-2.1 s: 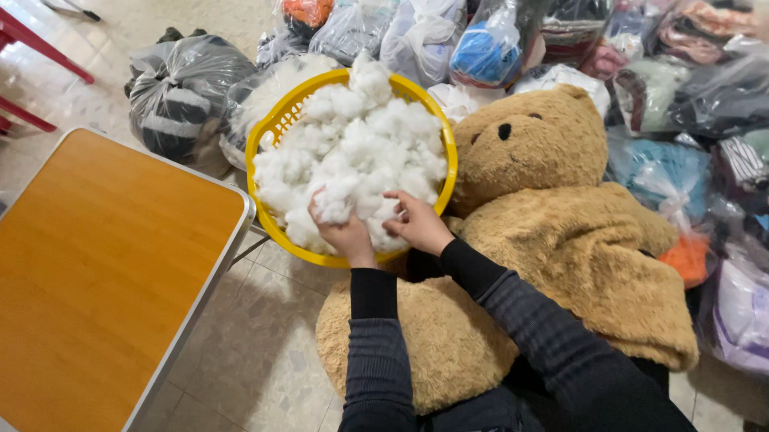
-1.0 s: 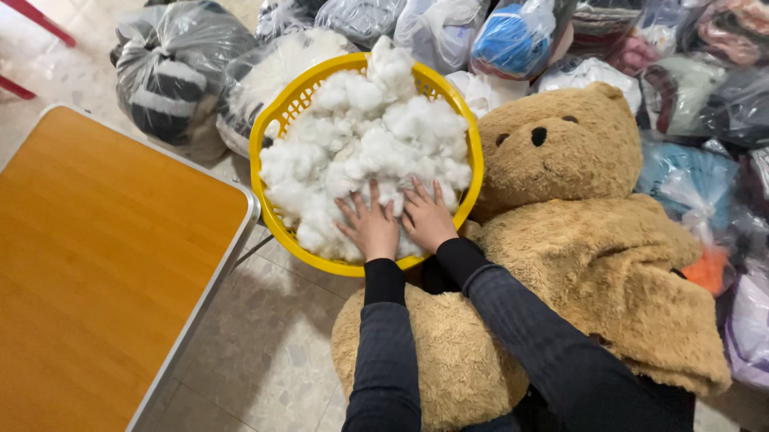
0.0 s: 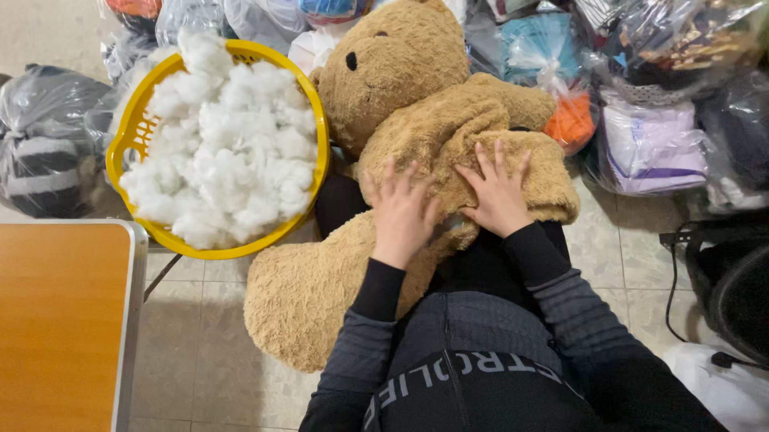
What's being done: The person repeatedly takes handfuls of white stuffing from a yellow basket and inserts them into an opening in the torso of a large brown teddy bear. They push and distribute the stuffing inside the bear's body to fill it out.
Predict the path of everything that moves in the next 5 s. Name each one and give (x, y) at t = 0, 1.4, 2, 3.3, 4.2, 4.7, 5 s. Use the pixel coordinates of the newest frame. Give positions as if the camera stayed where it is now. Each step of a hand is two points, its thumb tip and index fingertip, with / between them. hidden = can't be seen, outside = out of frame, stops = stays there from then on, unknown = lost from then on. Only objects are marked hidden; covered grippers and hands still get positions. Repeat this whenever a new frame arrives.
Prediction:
large brown teddy bear: (421, 156) (428, 145) (429, 149) (429, 141) stops
wad of white stuffing: hidden hidden hidden (448, 161) (449, 188) (439, 176) (434, 169)
left hand: (439, 199)/(431, 178) (421, 134)/(417, 130) (464, 188)/(470, 177) (436, 148)/(408, 98) (434, 152)/(406, 104) stops
right hand: (461, 211)/(458, 169) (456, 166)/(463, 132) (471, 190)/(473, 170) (445, 180)/(464, 161) (458, 201)/(471, 201) (444, 162)/(452, 147) (452, 163)/(457, 163)

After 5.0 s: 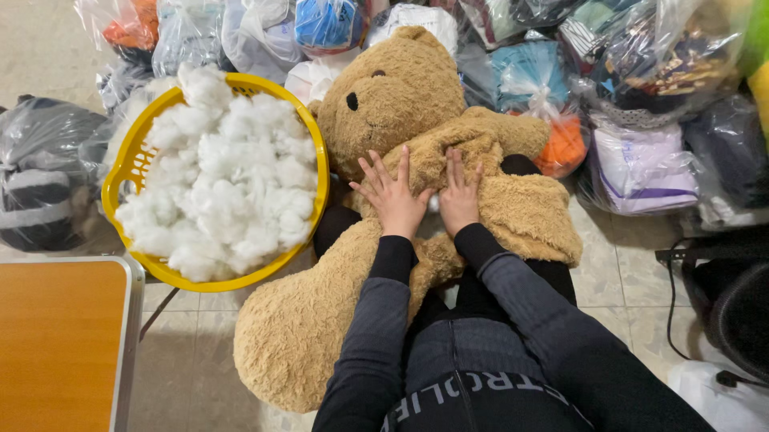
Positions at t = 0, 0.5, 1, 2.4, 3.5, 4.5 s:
large brown teddy bear: (427, 170) (431, 169) (436, 172) (435, 167) (432, 165) (428, 190)
wad of white stuffing: (434, 203) (450, 220) (458, 229) (461, 193) (457, 198) (285, 173)
left hand: (434, 191)/(404, 146) (438, 197)/(408, 153) (442, 193)/(415, 160) (470, 220)/(444, 187) (449, 222)/(444, 174) (294, 192)/(252, 165)
right hand: (452, 197)/(456, 197) (463, 212)/(468, 220) (472, 231)/(471, 232) (481, 193)/(473, 179) (459, 210)/(459, 172) (393, 223)/(390, 180)

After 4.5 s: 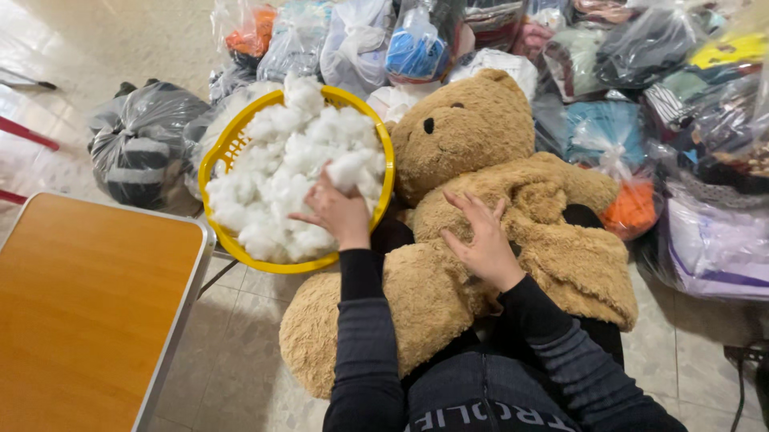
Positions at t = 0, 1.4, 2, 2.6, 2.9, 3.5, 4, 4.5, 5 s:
wad of white stuffing: hidden hidden hidden hidden hidden (492, 271) (509, 250) (482, 230) (460, 212)
left hand: (355, 193)/(326, 161) (412, 208)/(407, 189) (464, 251)/(474, 241) (472, 256)/(479, 242) (468, 253)/(471, 247) (461, 254)/(472, 243) (482, 241)/(482, 221) (493, 264)/(484, 222) (457, 231)/(449, 199)
right hand: (442, 234)/(447, 194) (431, 225)/(426, 203) (500, 272)/(505, 269) (487, 274)/(486, 258) (492, 271)/(496, 265) (503, 273)/(495, 260) (523, 256)/(516, 244) (479, 234)/(479, 223) (486, 255)/(494, 256)

